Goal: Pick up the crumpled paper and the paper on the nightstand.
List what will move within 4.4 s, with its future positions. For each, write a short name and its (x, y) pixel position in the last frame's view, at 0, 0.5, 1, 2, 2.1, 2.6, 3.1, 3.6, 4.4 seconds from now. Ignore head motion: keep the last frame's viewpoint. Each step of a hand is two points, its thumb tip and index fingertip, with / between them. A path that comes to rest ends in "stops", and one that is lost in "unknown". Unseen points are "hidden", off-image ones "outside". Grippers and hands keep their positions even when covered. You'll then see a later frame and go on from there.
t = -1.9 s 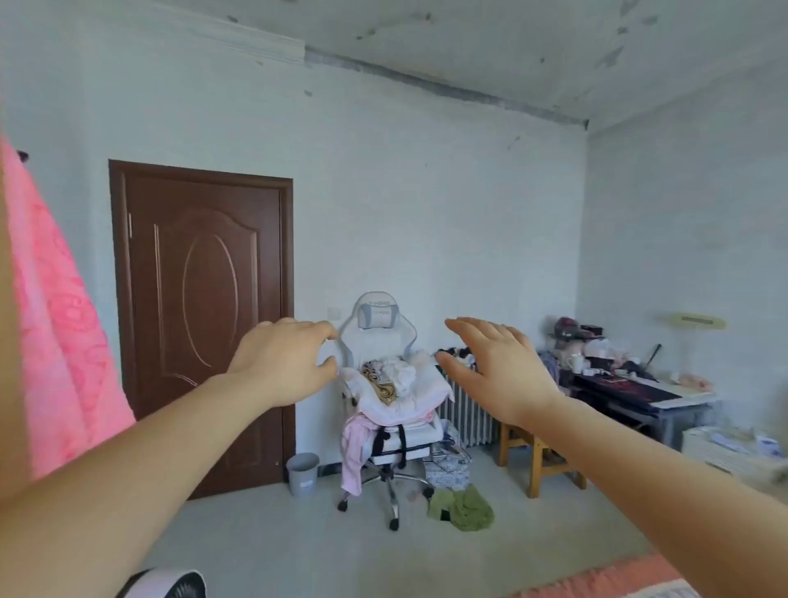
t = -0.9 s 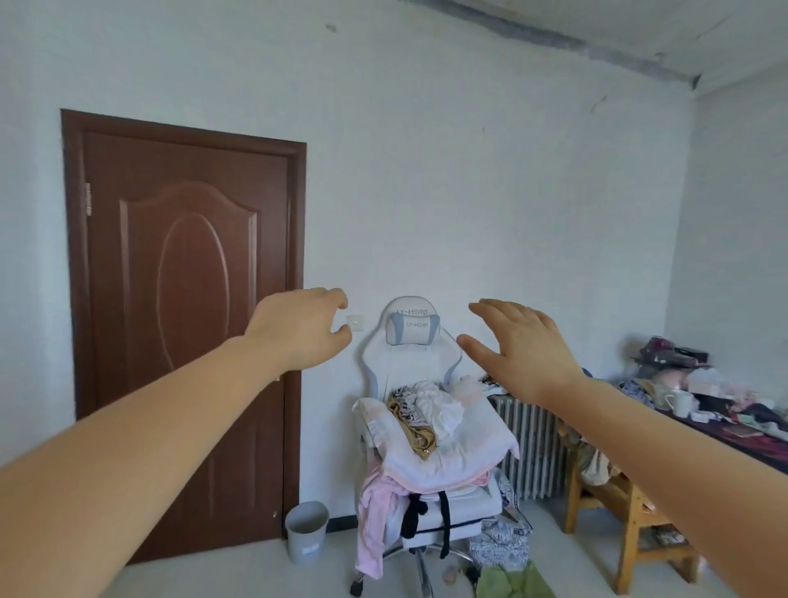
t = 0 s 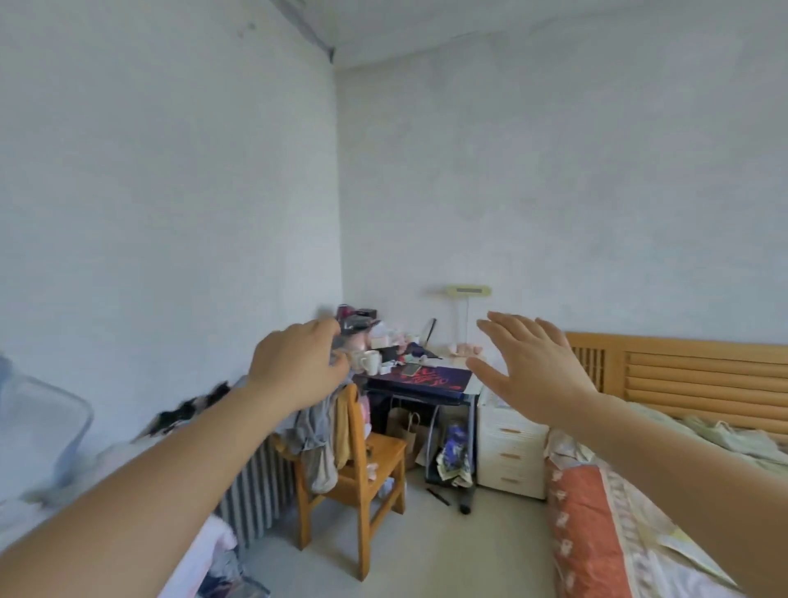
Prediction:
left hand: (342, 346)/(335, 326) (451, 319)/(446, 312) (487, 291)/(487, 286) (515, 291)/(514, 288) (513, 292)/(512, 289) (504, 303)/(504, 302) (505, 350)/(504, 351) (493, 390)/(494, 390) (497, 400)/(497, 401)
right hand: (467, 354)/(476, 314) (521, 321)/(531, 300) (530, 294)/(540, 280) (548, 295)/(551, 288) (543, 296)/(546, 290) (525, 306)/(530, 302) (522, 349)/(525, 347) (513, 391)/(513, 389) (507, 402)/(505, 398)

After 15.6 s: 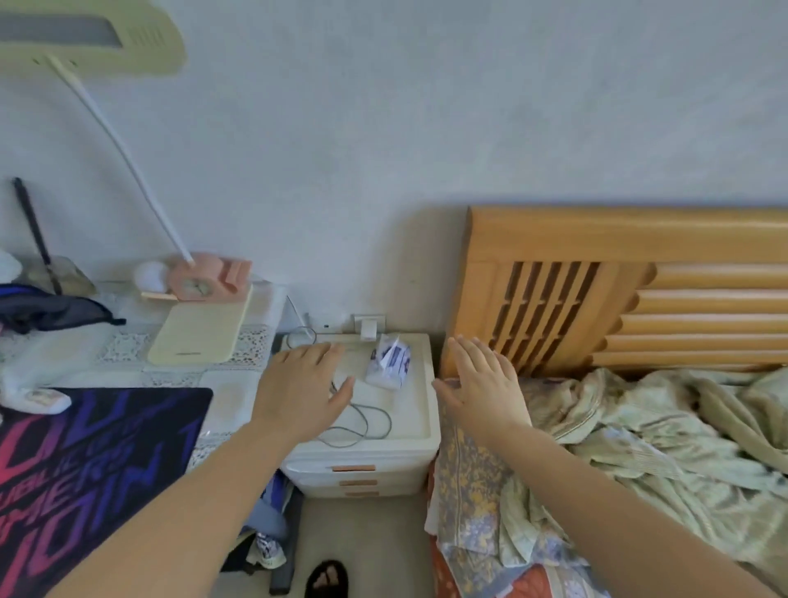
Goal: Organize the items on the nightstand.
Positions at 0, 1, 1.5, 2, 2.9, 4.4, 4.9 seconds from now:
small clear plastic case: hidden (399, 405) (399, 405) (389, 392) (219, 308) (144, 323) (146, 320)
left hand: (349, 379)/(337, 355) (369, 406)/(369, 394) (363, 413)/(362, 394) (358, 403)/(356, 387) (184, 349)/(168, 327) (135, 396)/(133, 374) (186, 367)/(185, 346)
right hand: (436, 372)/(453, 330) (395, 411)/(414, 399) (390, 409)/(409, 402) (383, 397)/(394, 382) (215, 320)/(225, 299) (143, 333)/(144, 311) (244, 327)/(248, 306)

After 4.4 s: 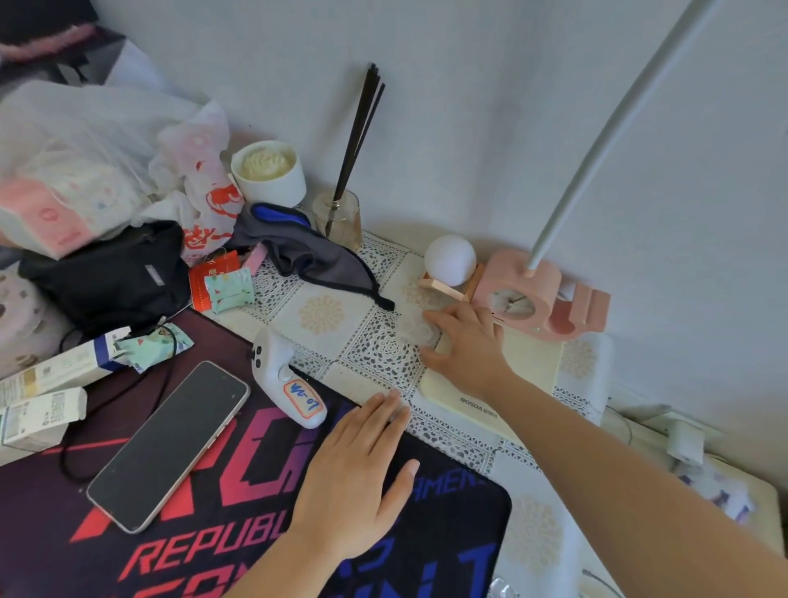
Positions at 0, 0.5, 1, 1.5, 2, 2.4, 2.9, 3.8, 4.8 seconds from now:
gray USB charging cable: outside outside outside outside outside (644, 591) outside outside (610, 574)
left hand: (412, 458)/(404, 408) (521, 476)/(503, 415) (711, 549)/(665, 488) (630, 532)/(588, 483) (610, 527)/(574, 487) (625, 523)/(591, 487) (694, 444)/(673, 442) (692, 444)/(677, 441) (668, 460)/(679, 465)
right hand: (421, 343)/(424, 306) (600, 423)/(607, 383) (741, 557)/(755, 517) (633, 527)/(632, 492) (589, 491)/(596, 487) (640, 483)/(646, 481) (686, 480)/(689, 476) (688, 471)/(683, 469) (699, 468)/(693, 464)

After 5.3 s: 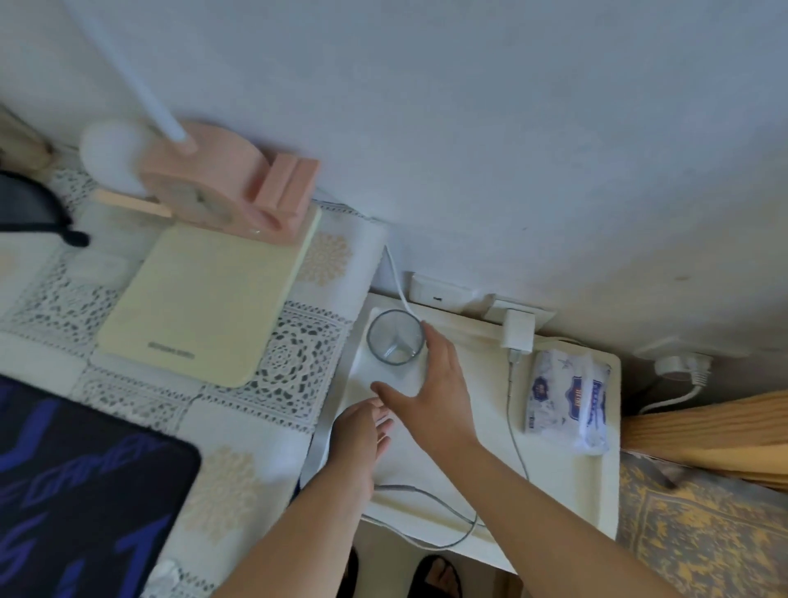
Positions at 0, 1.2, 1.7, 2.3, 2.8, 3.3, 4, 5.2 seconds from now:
clear drinking glass: (395, 343) (351, 201) (11, 213) outside outside outside hidden hidden
purple and white tissue pack: (568, 399) (568, 399) (568, 399) (568, 399) (568, 399) (568, 399) (568, 399) (469, 346)
left hand: (376, 405)/(388, 399) (299, 239)/(353, 241) outside/(83, 266) outside/(35, 323) outside outside (550, 423)/(542, 386) (442, 364)/(439, 332)
right hand: (374, 385)/(419, 321) (255, 259)/(345, 100) outside outside outside outside/(18, 214) (590, 429)/(627, 398) (488, 386)/(503, 365)

